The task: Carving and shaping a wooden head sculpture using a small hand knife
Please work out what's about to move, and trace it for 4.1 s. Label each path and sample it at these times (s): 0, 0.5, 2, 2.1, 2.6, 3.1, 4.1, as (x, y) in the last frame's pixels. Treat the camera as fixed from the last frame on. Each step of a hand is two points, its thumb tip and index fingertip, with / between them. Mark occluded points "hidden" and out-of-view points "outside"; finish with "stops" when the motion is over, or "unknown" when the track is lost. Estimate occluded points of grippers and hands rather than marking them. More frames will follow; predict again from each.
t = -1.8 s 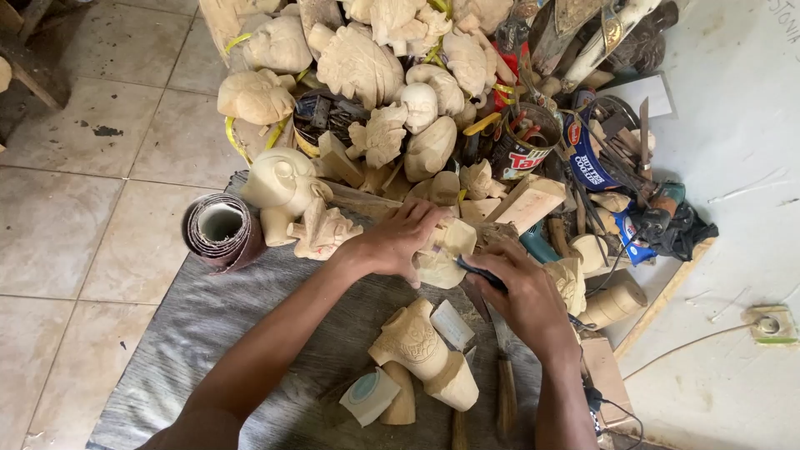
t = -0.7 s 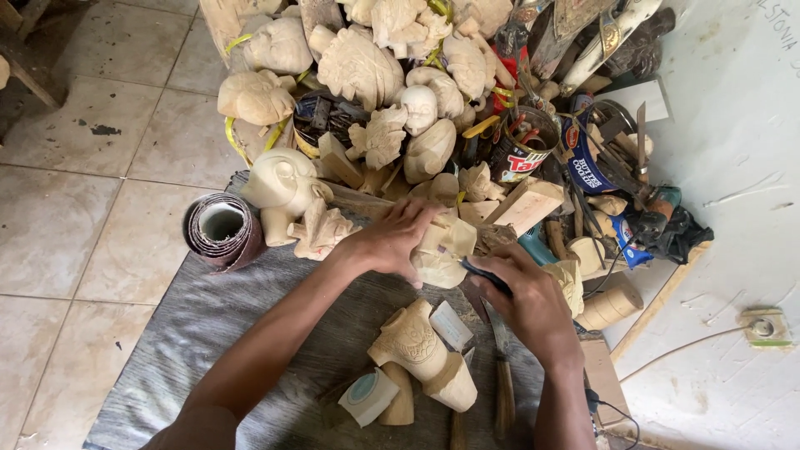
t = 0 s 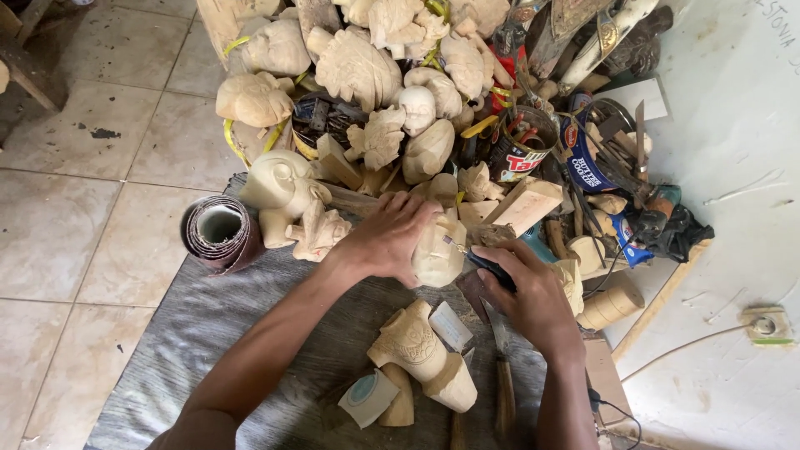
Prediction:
small black rotary carving tool: (491, 269) (495, 267) (490, 266) (488, 267) (493, 266) (501, 256) (501, 253)
right hand: (480, 272)/(471, 249) (483, 268)/(472, 250) (477, 268)/(469, 253) (476, 269)/(467, 255) (479, 263)/(474, 250) (480, 257)/(475, 248) (484, 255)/(481, 244)

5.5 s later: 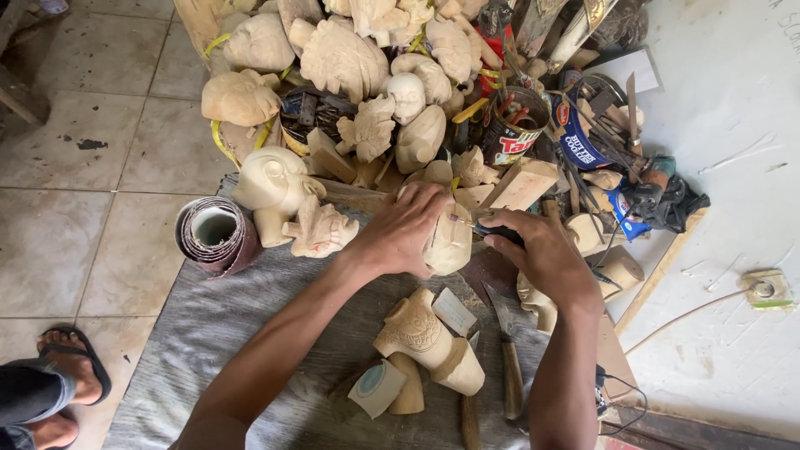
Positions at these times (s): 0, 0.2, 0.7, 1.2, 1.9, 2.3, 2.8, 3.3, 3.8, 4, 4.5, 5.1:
small black rotary carving tool: (501, 234) (506, 232) (514, 228) (503, 231) (505, 233) (507, 241) (507, 233) (509, 242) (503, 233) (504, 239) (525, 228) (502, 233)
right hand: (488, 241)/(478, 230) (492, 242)/(484, 230) (500, 234)/(492, 224) (491, 241)/(483, 227) (491, 241)/(480, 232) (492, 249)/(479, 236) (493, 241)/(483, 234) (494, 250)/(483, 242) (491, 242)/(480, 234) (488, 243)/(477, 236) (518, 239)/(510, 225) (489, 239)/(482, 223)

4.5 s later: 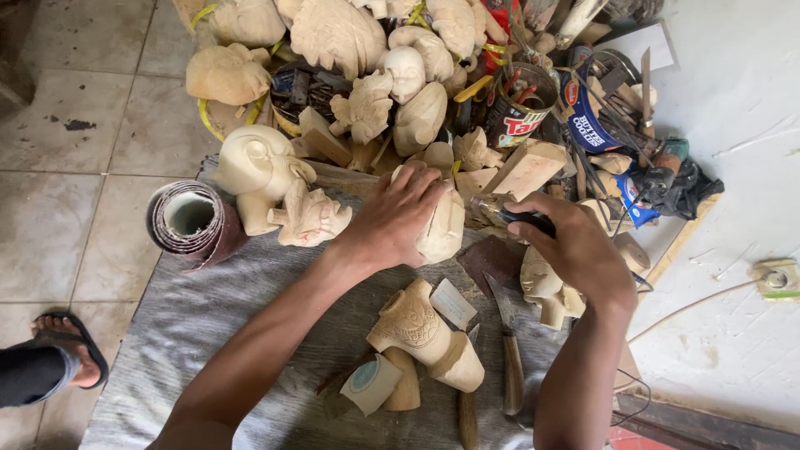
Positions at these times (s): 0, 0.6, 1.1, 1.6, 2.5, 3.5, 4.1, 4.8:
small black rotary carving tool: (525, 219) (500, 225) (502, 227) (503, 224) (500, 211) (497, 221) (492, 225) (494, 217)
right hand: (518, 231)/(509, 216) (486, 231)/(478, 214) (492, 239)/(478, 223) (489, 234)/(480, 216) (490, 226)/(484, 201) (491, 233)/(478, 217) (479, 237)/(467, 225) (482, 231)/(473, 213)

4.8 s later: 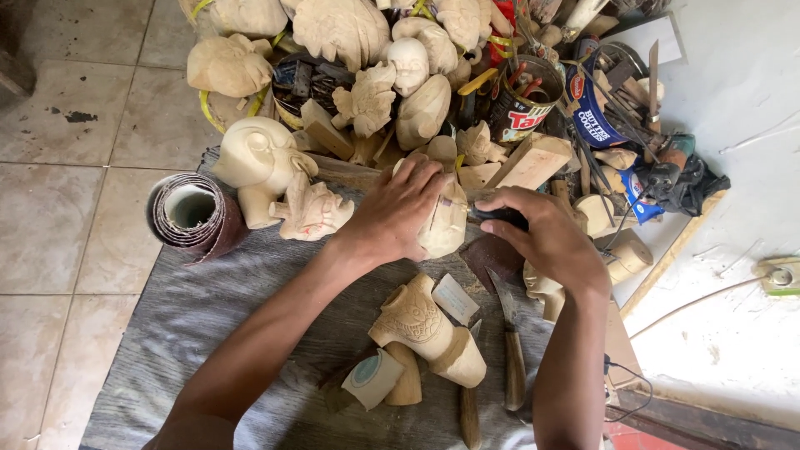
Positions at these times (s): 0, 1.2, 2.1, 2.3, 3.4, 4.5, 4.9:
small black rotary carving tool: (499, 215) (495, 227) (499, 211) (499, 212) (497, 219) (495, 222) (497, 237)
right hand: (486, 229)/(478, 211) (477, 236)/(468, 226) (487, 227)/(482, 206) (486, 226)/(479, 207) (485, 230)/(473, 211) (477, 232)/(467, 220) (482, 248)/(469, 239)

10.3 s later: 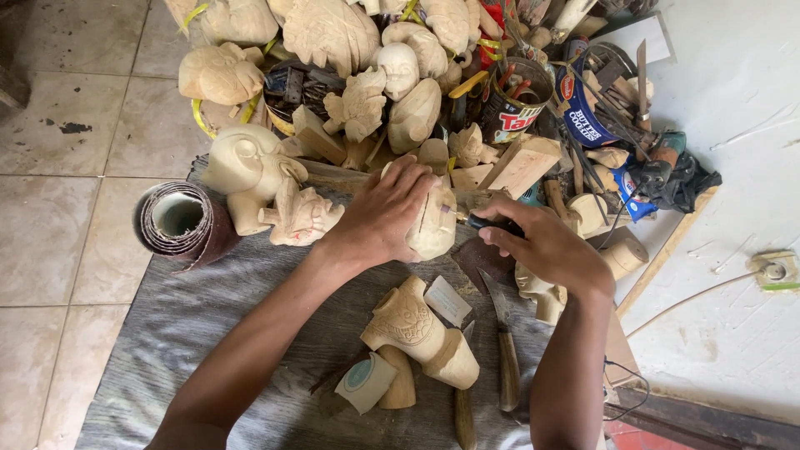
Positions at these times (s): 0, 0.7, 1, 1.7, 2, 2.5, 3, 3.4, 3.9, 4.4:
small black rotary carving tool: (496, 225) (489, 225) (484, 217) (483, 225) (483, 225) (505, 223) (511, 219) (516, 212) (514, 210) (510, 216)
left hand: (409, 249)/(431, 182) (411, 248)/(433, 178) (411, 248)/(433, 181) (411, 242)/(432, 181) (410, 242)/(431, 181) (406, 253)/(442, 178) (410, 230)/(429, 161) (431, 237)/(447, 168) (450, 231)/(451, 166) (447, 232)/(450, 166)
right hand: (483, 227)/(474, 219) (470, 226)/(462, 214) (470, 224)/(457, 210) (469, 231)/(457, 218) (470, 234)/(458, 217) (492, 229)/(479, 212) (505, 237)/(491, 205) (501, 222)/(490, 188) (500, 218)/(488, 196) (497, 226)/(481, 209)

